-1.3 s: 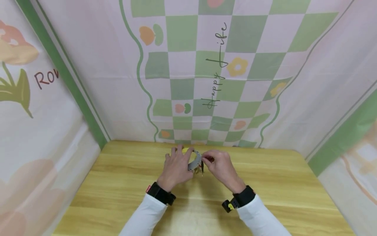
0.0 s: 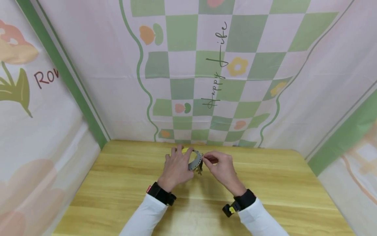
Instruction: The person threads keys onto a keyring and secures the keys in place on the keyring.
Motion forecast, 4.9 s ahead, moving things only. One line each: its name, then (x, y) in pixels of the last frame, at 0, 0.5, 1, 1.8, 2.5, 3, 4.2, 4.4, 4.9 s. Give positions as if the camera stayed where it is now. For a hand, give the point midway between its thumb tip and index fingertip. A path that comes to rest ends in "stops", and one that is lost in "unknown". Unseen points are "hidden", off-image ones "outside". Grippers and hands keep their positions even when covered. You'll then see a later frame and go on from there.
right hand: (210, 158) (210, 159) (211, 158) (211, 159) (210, 160) (212, 160) (240, 172) (241, 174) (240, 166)

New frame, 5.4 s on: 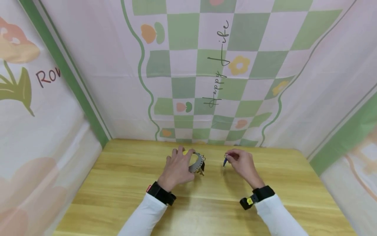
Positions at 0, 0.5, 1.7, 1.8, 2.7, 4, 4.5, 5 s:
key with blue tag: (225, 161) (221, 161) (211, 171) (211, 171) (207, 171) (202, 172) stops
right hand: (234, 155) (230, 154) (222, 164) (221, 164) (217, 165) (213, 164) stops

